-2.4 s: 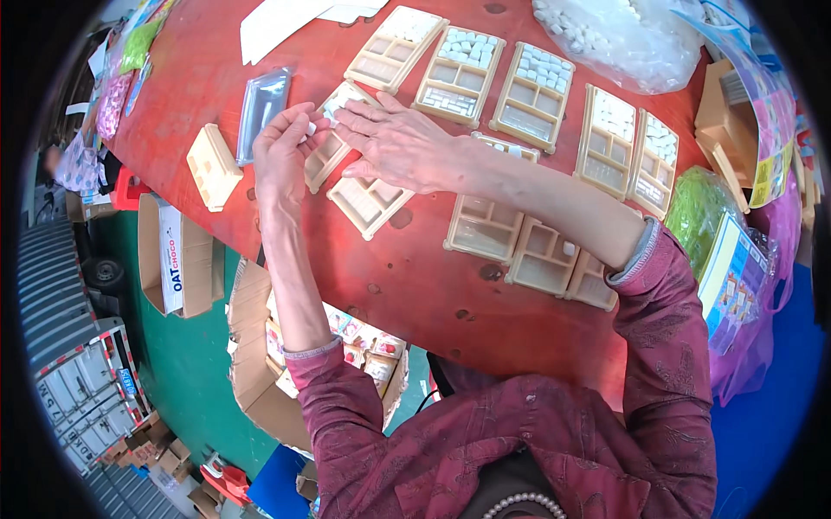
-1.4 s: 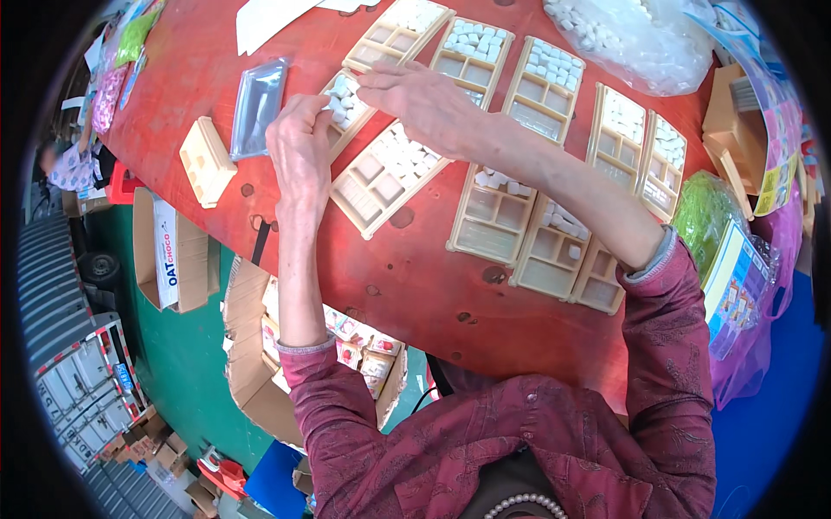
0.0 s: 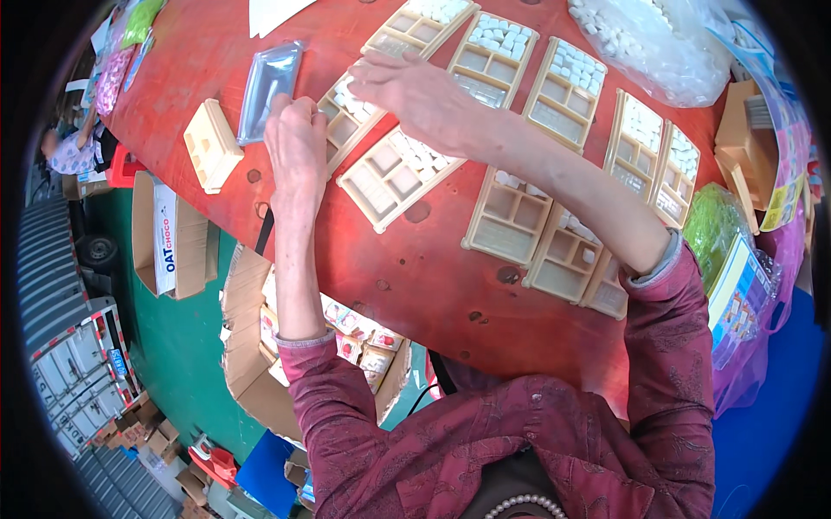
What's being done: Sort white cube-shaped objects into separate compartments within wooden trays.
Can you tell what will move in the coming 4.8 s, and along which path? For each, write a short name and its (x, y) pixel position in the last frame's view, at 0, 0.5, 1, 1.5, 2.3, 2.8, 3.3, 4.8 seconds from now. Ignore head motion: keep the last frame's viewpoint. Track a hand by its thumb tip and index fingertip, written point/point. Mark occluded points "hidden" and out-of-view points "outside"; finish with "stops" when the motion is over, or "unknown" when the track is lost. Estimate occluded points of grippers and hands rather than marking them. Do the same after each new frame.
small white cube: hidden (302, 116) (317, 111) (328, 104) (345, 93) (343, 93) hidden (344, 92)
left hand: (315, 114)/(311, 114) (319, 107)/(315, 106) (333, 103)/(328, 101) (334, 105)/(332, 101) (336, 89)/(334, 87) (334, 90)/(335, 86) (336, 90)/(336, 89) (337, 103)/(336, 92)
right hand: (406, 103)/(357, 86) (408, 119)/(366, 102) (382, 117)/(348, 97) (398, 97)/(348, 84) (384, 119)/(361, 105) (385, 122)/(357, 103) (388, 123)/(361, 104) (370, 107)/(375, 110)

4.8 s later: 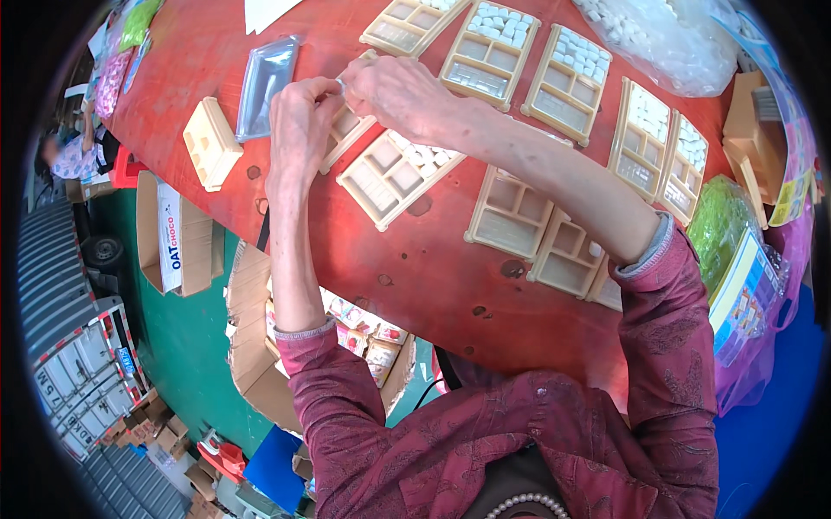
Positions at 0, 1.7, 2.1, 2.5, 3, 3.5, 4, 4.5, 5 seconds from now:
small white cube: (341, 86) hidden (358, 120) (454, 122) hidden hidden hidden hidden hidden
left hand: (334, 98)/(333, 86) (335, 107)/(334, 98) (347, 83)/(377, 78) (391, 65)/(474, 82) (507, 171)/(500, 141) (520, 207)/(504, 129) (536, 205)/(532, 130) (535, 200)/(537, 129) (537, 203)/(523, 124)
right hand: (368, 100)/(373, 103) (401, 111)/(372, 93) (390, 93)/(379, 83) (464, 130)/(468, 119) (585, 142)/(583, 136) (591, 163)/(607, 160) (583, 152)/(588, 150) (550, 133)/(557, 133) (553, 128)/(552, 125)

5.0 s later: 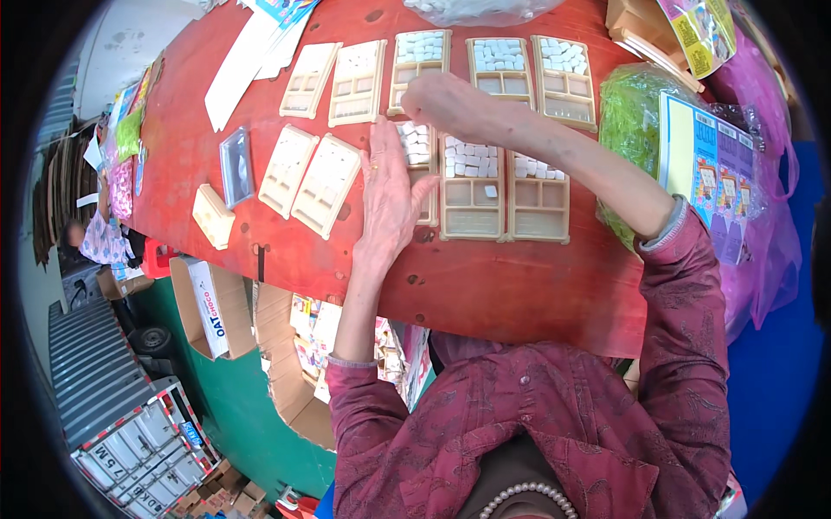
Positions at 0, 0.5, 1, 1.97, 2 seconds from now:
left hand: (439, 178)/(395, 123) (436, 178)/(399, 126) (449, 180)/(420, 119) (462, 212)/(453, 150) (463, 212)/(454, 150)
right hand: (421, 114)/(421, 112) (416, 126)/(415, 123) (414, 100)/(421, 106) (501, 206)/(498, 200) (501, 207)/(496, 200)

